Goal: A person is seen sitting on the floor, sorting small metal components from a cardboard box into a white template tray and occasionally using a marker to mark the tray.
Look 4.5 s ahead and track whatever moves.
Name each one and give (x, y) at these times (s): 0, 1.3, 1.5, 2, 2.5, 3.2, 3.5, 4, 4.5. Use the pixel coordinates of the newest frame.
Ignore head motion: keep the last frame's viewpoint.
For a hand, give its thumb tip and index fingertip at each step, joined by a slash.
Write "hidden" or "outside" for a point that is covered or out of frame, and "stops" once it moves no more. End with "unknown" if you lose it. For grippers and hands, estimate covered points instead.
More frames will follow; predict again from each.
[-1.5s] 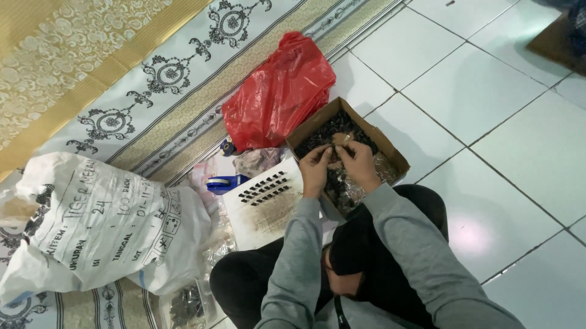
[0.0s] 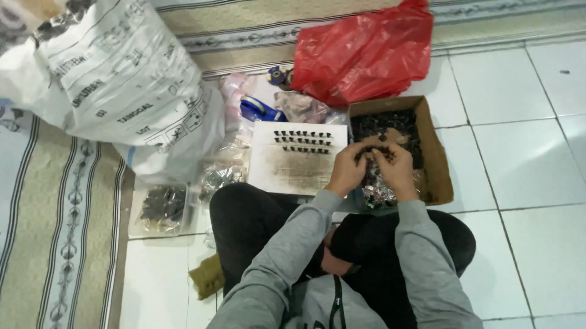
small black metal clip: (369, 151) (272, 153) (279, 153) hidden hidden hidden hidden hidden hidden
small black metal clip: hidden hidden hidden hidden hidden hidden (386, 156) (385, 157) (356, 171)
left hand: (366, 154)/(371, 144) (266, 158)/(264, 154) (277, 161)/(266, 155) (363, 186)/(369, 176) (390, 207)/(398, 198) (363, 200)/(370, 193) (341, 189)/(347, 183) (387, 159)/(382, 158) (367, 169)/(368, 169)
right hand: (376, 150)/(377, 149) (275, 155)/(276, 150) (283, 152)/(282, 144) (424, 160)/(428, 159) (405, 158)/(409, 164) (387, 157)/(388, 158) (384, 159)/(387, 155) (387, 160)/(389, 154) (387, 159)/(388, 165)

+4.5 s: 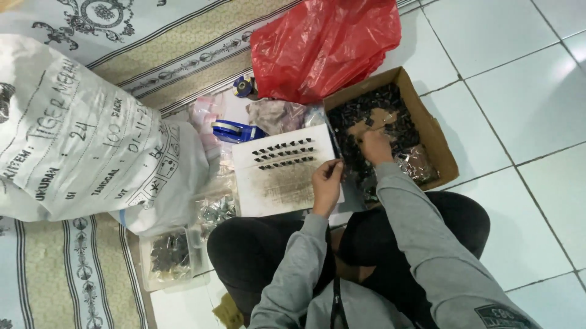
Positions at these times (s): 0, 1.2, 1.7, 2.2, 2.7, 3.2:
small black metal clip: (331, 168) (338, 180) (336, 179) (336, 179) (334, 178) (342, 144)
small black metal clip: hidden hidden hidden hidden (371, 114) (369, 136)
left hand: (340, 164)/(343, 162) (346, 176)/(350, 174) (343, 174)/(348, 172) (344, 174)/(348, 172) (342, 173)/(346, 170) (348, 146)/(348, 140)
right hand: (364, 140)/(367, 146) (355, 116)/(360, 105) (364, 119)/(372, 114) (362, 116)/(362, 107) (371, 114)/(374, 114) (372, 145)/(371, 137)

